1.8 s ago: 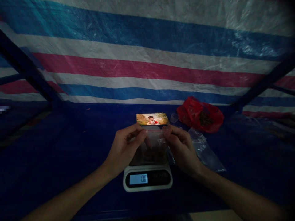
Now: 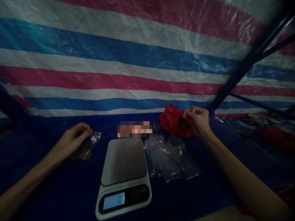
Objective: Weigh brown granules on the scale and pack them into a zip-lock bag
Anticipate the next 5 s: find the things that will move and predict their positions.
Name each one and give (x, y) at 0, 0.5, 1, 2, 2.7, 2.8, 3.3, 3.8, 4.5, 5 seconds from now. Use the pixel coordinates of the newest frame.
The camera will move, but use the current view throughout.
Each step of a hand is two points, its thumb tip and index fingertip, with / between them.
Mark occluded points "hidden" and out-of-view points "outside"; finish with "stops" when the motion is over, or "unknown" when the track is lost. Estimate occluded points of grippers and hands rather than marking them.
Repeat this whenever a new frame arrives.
left hand: (92, 130)/(87, 132) (74, 130)/(60, 139) (72, 136)/(52, 143) (74, 138)/(76, 128) (70, 142)/(72, 137) (72, 142)/(75, 137) (78, 124)/(79, 126) (81, 127)/(79, 126) (82, 127)/(85, 123) (84, 128)/(80, 126)
right hand: (186, 112)/(196, 116) (191, 118)/(201, 118) (183, 118)/(189, 115) (182, 118)/(182, 108) (187, 119)/(184, 103) (183, 115)/(182, 108) (181, 111)/(182, 112) (182, 112)/(182, 112) (182, 112)/(179, 115) (182, 114)/(181, 113)

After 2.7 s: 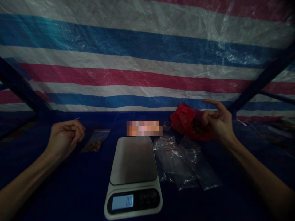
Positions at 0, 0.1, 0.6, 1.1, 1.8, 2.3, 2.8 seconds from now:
left hand: (82, 137)/(84, 132) (83, 137)/(86, 132) (90, 120)/(90, 122) (92, 123)/(90, 122) (93, 123)/(96, 119) (94, 124)/(91, 122) (89, 132)/(75, 138)
right hand: (205, 120)/(202, 102) (200, 116)/(199, 107) (198, 111)/(198, 113) (199, 112)/(197, 112) (197, 112)/(194, 115) (198, 115)/(197, 114) (194, 124)/(190, 122)

